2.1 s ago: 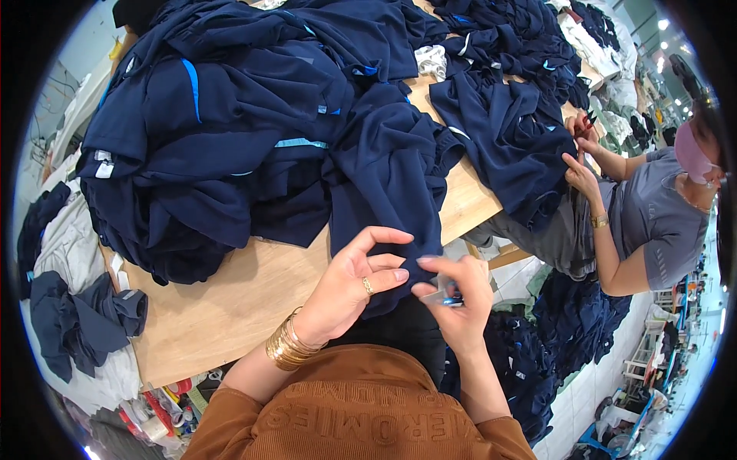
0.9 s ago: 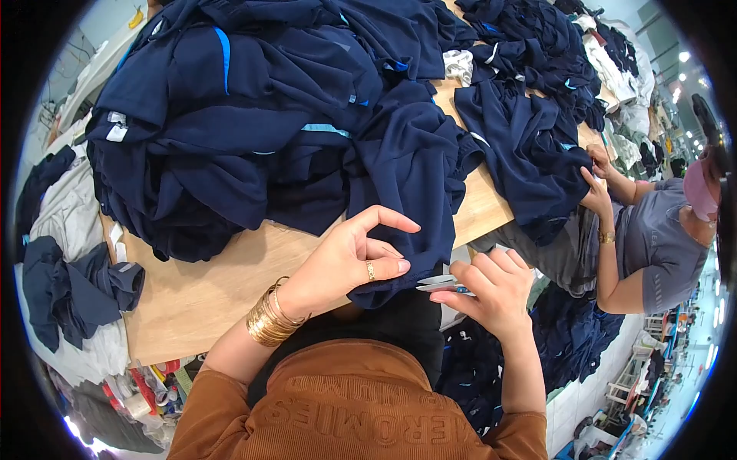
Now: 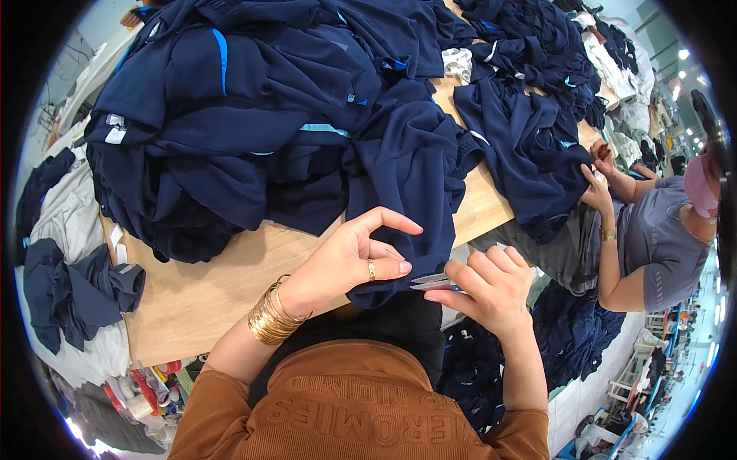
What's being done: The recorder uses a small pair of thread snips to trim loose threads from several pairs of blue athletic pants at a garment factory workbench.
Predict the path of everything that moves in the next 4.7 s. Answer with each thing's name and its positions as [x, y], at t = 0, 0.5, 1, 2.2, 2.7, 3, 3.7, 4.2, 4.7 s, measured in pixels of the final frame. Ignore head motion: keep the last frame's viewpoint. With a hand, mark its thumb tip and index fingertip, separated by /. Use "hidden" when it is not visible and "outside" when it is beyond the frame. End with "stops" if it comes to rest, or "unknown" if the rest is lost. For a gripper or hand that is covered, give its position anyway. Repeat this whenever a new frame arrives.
blue-handled thread snips: [444, 283] [459, 268] [474, 231] [512, 257] [517, 300] [511, 291] [473, 238] [475, 235] [526, 260]
navy athletic pants with blue stripes: [404, 184] [405, 182] [383, 193] [390, 192] [396, 221] [409, 210] [419, 216] [404, 205] [421, 228]
left hand: [411, 267]/[415, 231] [405, 263]/[411, 235] [287, 199]/[293, 188] [323, 231]/[345, 245] [370, 337]/[350, 356] [358, 265]/[363, 257] [352, 219]/[343, 200] [386, 242]/[391, 216] [369, 194]/[382, 173]
right hand: [431, 292]/[456, 274] [428, 287]/[437, 243] [449, 220]/[457, 216] [517, 234]/[511, 247] [480, 311]/[484, 296] [491, 291]/[488, 290] [455, 232]/[462, 228] [440, 224]/[442, 211] [498, 251]/[504, 245]

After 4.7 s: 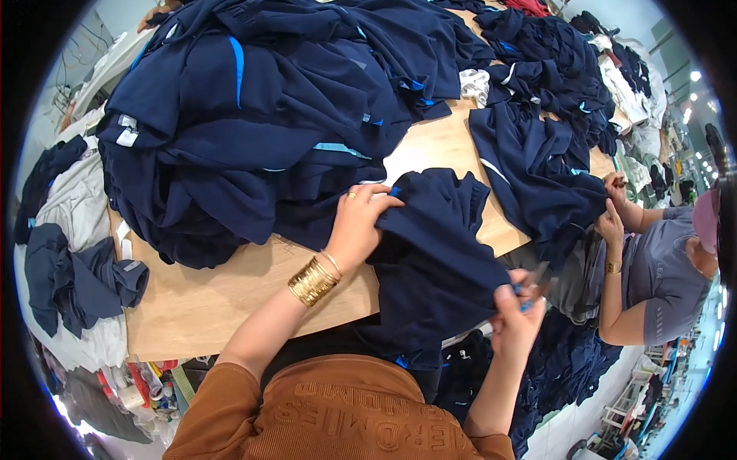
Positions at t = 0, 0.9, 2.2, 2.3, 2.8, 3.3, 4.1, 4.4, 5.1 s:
blue-handled thread snips: [529, 294] [519, 252] [481, 314] [476, 319] [523, 313] [505, 302] [485, 319] [483, 318] [473, 308]
navy athletic pants with blue stripes: [428, 259] [448, 262] [450, 261] [450, 262] [454, 264] [456, 267] stops
left hand: [379, 216]/[393, 196] [400, 250]/[407, 255] [438, 285]/[433, 284] [440, 292]/[433, 297] [455, 302]/[458, 297] [454, 304]/[464, 290] stops
right hand: [502, 284]/[508, 278] [494, 249]/[492, 251] [453, 298]/[462, 292] [454, 311]/[466, 304] [486, 303]/[489, 289] [488, 300]/[501, 280] [465, 316]/[484, 309] [464, 315]/[484, 309] [460, 307]/[472, 311]

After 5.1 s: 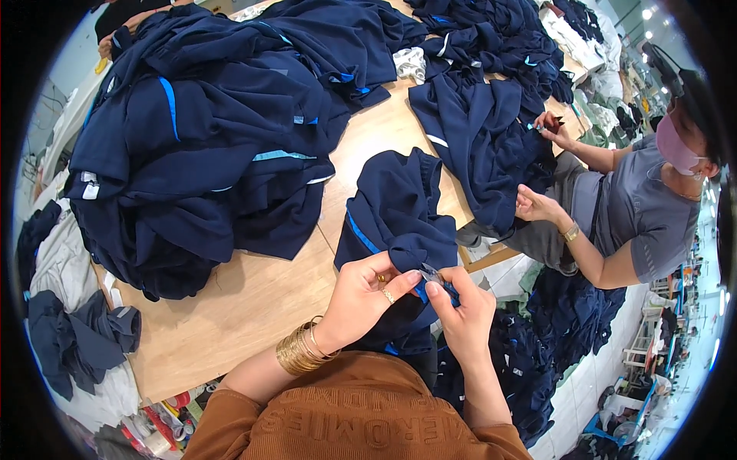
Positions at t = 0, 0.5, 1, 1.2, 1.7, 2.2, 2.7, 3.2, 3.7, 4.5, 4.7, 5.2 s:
blue-handled thread snips: [439, 282] [437, 282] [473, 283] [459, 302] [433, 298] [407, 262] [502, 237] [488, 238] [463, 265] [433, 295] [425, 294] [415, 293]
navy athletic pants with blue stripes: [398, 239] [397, 241] [394, 242] [397, 243] [395, 244] [390, 253] [382, 250] [397, 251] [378, 249] [400, 243] [400, 238] [404, 230]
left hand: [417, 277]/[424, 264] [414, 280]/[420, 266] [401, 269]/[408, 255] [392, 262]/[401, 254] [375, 252]/[380, 259] [338, 240]/[350, 241] [265, 216]/[283, 217] [359, 264]/[358, 236] [395, 260]/[384, 277] [367, 280]/[366, 281] [369, 278]/[367, 280] [388, 281]/[386, 284]
right hand: [425, 283]/[439, 284] [426, 283]/[436, 286] [440, 278]/[444, 266] [433, 281]/[441, 273] [414, 278]/[418, 269] [397, 264]/[400, 228] [484, 230]/[483, 234] [469, 229]/[466, 232] [443, 262]/[460, 238] [417, 292]/[423, 280] [407, 296]/[417, 279] [406, 295]/[415, 282]

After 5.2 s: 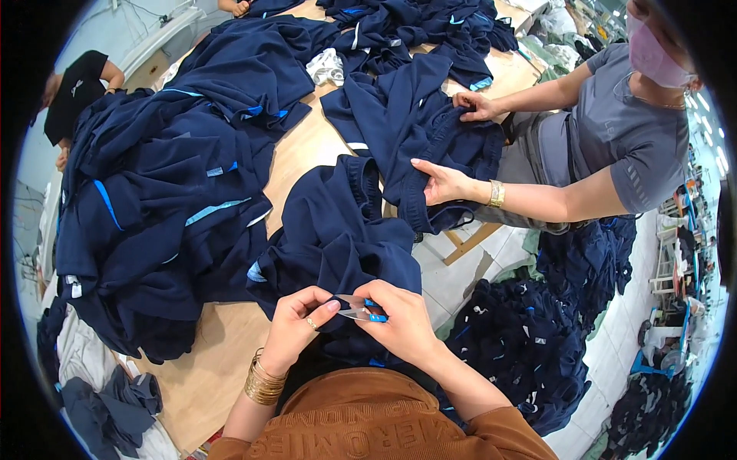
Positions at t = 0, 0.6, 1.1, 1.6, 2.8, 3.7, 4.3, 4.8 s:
left hand: [336, 304]/[336, 306] [339, 300]/[338, 304] [348, 303]/[345, 302] [345, 301]/[342, 301] [297, 276]/[299, 280] [304, 280]/[305, 280] unknown

